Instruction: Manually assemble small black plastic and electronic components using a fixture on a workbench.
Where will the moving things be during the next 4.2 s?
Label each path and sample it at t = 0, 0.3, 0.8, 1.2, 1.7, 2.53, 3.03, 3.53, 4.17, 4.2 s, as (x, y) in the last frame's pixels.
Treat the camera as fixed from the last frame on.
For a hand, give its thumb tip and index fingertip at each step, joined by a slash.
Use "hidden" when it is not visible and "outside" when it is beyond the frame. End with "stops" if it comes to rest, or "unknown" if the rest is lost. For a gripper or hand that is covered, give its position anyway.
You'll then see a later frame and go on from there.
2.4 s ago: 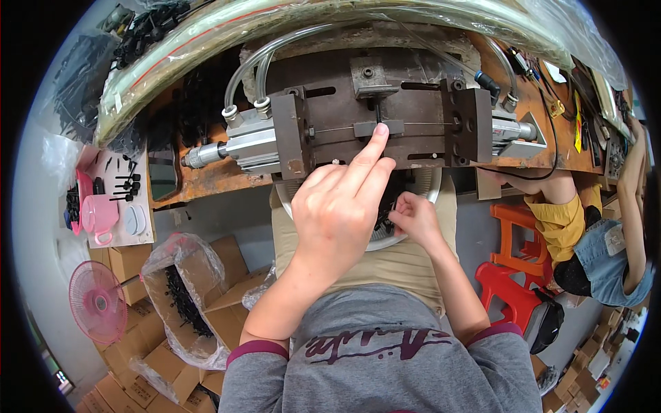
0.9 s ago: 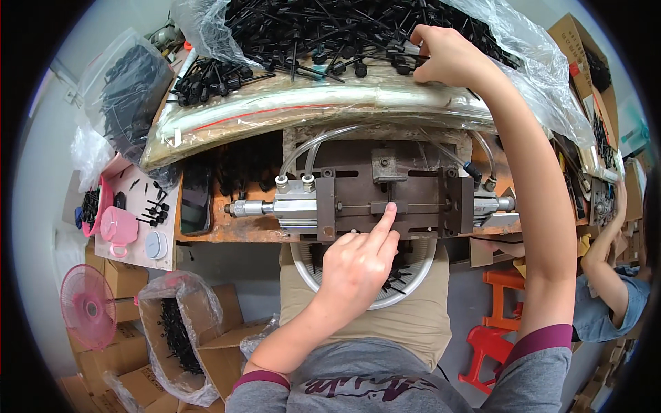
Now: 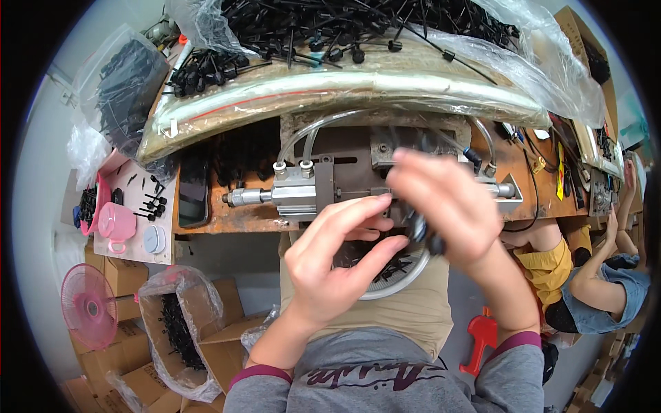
bunch of black plastic stems: (421, 229) (410, 238) (459, 219) (430, 245) (475, 250) (475, 264) (446, 272) (462, 239) (453, 224) (448, 230)
black plastic stem with cap: hidden hidden hidden hidden (390, 193) (388, 183) (392, 209) hidden hidden hidden
black plastic stem with cap: hidden hidden hidden hidden hidden hidden (426, 236) (388, 187) (388, 181) (388, 181)
left hand: (391, 238)/(384, 206) (392, 249)/(392, 227) (373, 247)/(373, 238) (410, 263)/(409, 240) (391, 250)/(395, 232) (388, 239)/(389, 222) (404, 272)/(415, 237) (387, 246)/(390, 229) (388, 239)/(389, 222) (389, 239)/(389, 223)
right hand: (411, 198)/(404, 167) (410, 232)/(405, 201) (435, 208)/(441, 195) (414, 239)/(411, 224) (459, 236)/(466, 214) (456, 249)/(468, 236) (424, 237)/(428, 225) (439, 259)/(482, 201) (424, 258)/(446, 235) (423, 257)/(445, 234)

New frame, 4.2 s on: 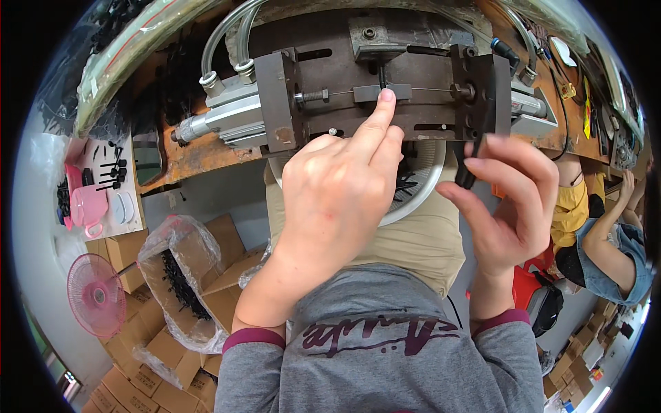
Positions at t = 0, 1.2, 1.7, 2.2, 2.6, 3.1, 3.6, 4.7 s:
bunch of black plastic stems: (475, 153) (394, 133) (401, 202) hidden hidden hidden hidden hidden
black plastic stem with cap: hidden hidden (348, 185) (372, 229) (376, 227) (354, 242) (354, 236) (322, 229)
left hand: (388, 159)/(387, 137) (376, 197)/(373, 197) (346, 195)/(347, 185) (364, 235)/(375, 231) (358, 252)/(364, 224) (352, 279)/(352, 256) (351, 274)/(353, 252) (327, 263)/(322, 240)
right hand: (438, 188)/(472, 158) (387, 179)/(403, 159) (389, 216)/(402, 201) (398, 205)/(383, 196) (403, 205)/(397, 205) (401, 224)/(396, 217) (391, 229)/(390, 221) (390, 228)/(404, 192)

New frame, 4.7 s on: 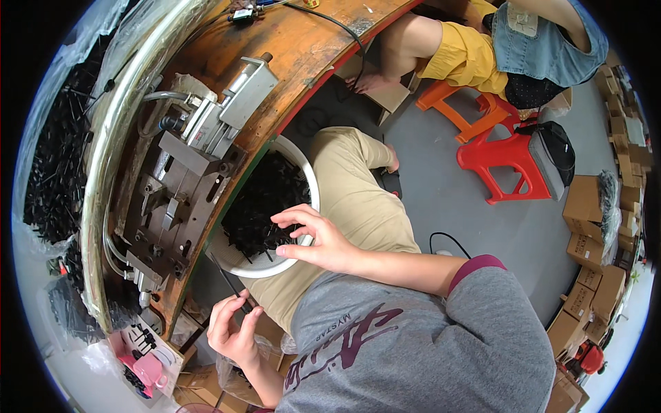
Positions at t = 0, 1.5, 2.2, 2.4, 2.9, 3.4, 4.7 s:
black plastic stem with cap: (236, 292) (214, 279) (214, 283) (211, 285) (210, 285) (211, 280) (206, 281)
left hand: (261, 308)/(239, 298) (242, 298)/(221, 288) (238, 303)/(222, 294) (238, 303)/(219, 296) (239, 304)/(219, 297) (241, 302)/(221, 295) (234, 298)/(215, 292)
right hand: (280, 254)/(274, 221) (355, 225)/(358, 205) (356, 224)/(360, 205) (357, 222)/(361, 204) (354, 225)/(357, 207) stops

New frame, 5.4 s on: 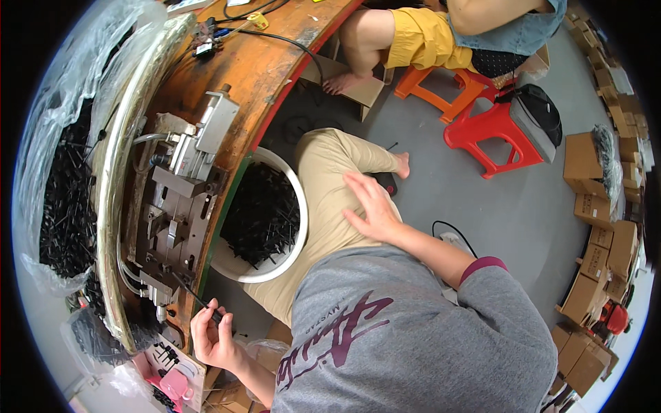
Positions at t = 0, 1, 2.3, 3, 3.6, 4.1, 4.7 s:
black plastic stem with cap: (201, 300) (232, 291) (179, 222) hidden hidden hidden hidden
black plastic stem with cap: hidden hidden hidden (87, 144) (203, 262) (211, 265) (184, 231)
left hand: (225, 313)/(208, 307) (252, 298)/(229, 292) (216, 243)/(203, 241) (254, 267)/(229, 256) (224, 293)/(201, 287) (234, 297)/(213, 285) (216, 265)/(200, 260)
right hand: (347, 210)/(348, 177) (365, 180)/(362, 173) (130, 168)/(115, 169) (90, 153)/(91, 144) (168, 244)/(176, 245) (174, 247)/(182, 254) (127, 191)/(128, 187)

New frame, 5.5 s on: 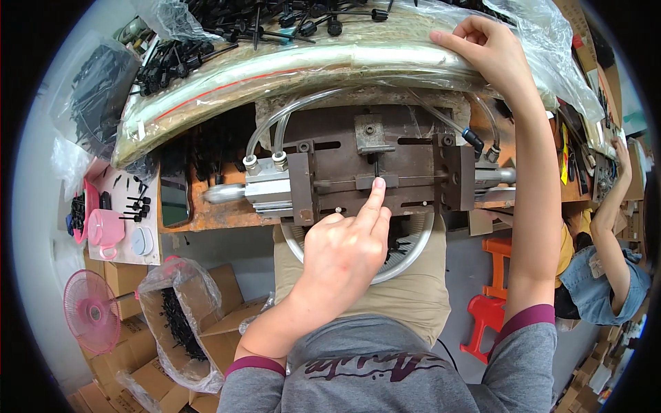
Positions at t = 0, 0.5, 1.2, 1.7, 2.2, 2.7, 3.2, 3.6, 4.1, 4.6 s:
black plastic stem with cap: (377, 168) (380, 199) hidden hidden hidden hidden hidden hidden hidden hidden
black plastic stem with cap: (462, 38) (419, 181) (377, 172) (373, 195) hidden hidden hidden hidden hidden hidden
black plastic stem with cap: hidden hidden (344, 29) (309, 58) (378, 179) (377, 172) hidden hidden hidden hidden
black plastic stem with cap: (370, 14) (370, 14) (370, 14) (370, 14) (390, 23) (426, 69) (411, 188) (377, 175) (376, 172) hidden
left hand: (374, 234)/(378, 216) (330, 120)/(325, 91) (357, 17)/(346, 5) (327, 108)/(319, 67) (379, 241)/(381, 225) (379, 233)/(381, 218) (376, 219)/(378, 185) (320, 28)/(316, 8) (289, 14)/(285, 1) (381, 250)/(383, 215)
right hand: (436, 38)/(458, 40) (414, 220)/(419, 197) (389, 231)/(388, 217) (399, 153)/(411, 129) (398, 29)/(400, 21) (442, 114)/(436, 77) (412, 228)/(418, 209) (383, 235)/(383, 223) (381, 240)/(382, 222) (345, 25)/(349, 15)

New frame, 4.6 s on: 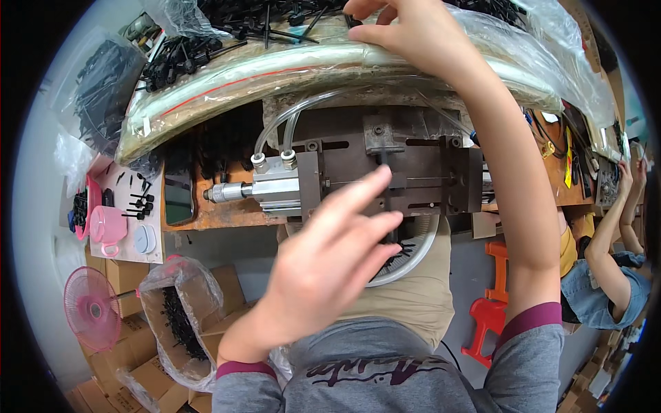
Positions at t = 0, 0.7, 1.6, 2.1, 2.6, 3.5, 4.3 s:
black plastic stem with cap: (353, 20) (424, 120) (384, 171) (378, 194) hidden hidden hidden
black plastic stem with cap: hidden hidden hidden (291, 5) (232, 22) (388, 173) (391, 193)
left hand: (389, 251)/(393, 215) (385, 234)/(389, 217) (253, 32)/(257, 11) (285, 10)/(282, 8) (233, 34)/outside (386, 235)/(388, 219) (326, 389)/(336, 361)
right hand: (355, 25)/(359, 15) (429, 163)/(432, 128) (395, 235)/(393, 222) (406, 85)/(414, 66) outside (386, 13)/outside (495, 141)/(496, 133)

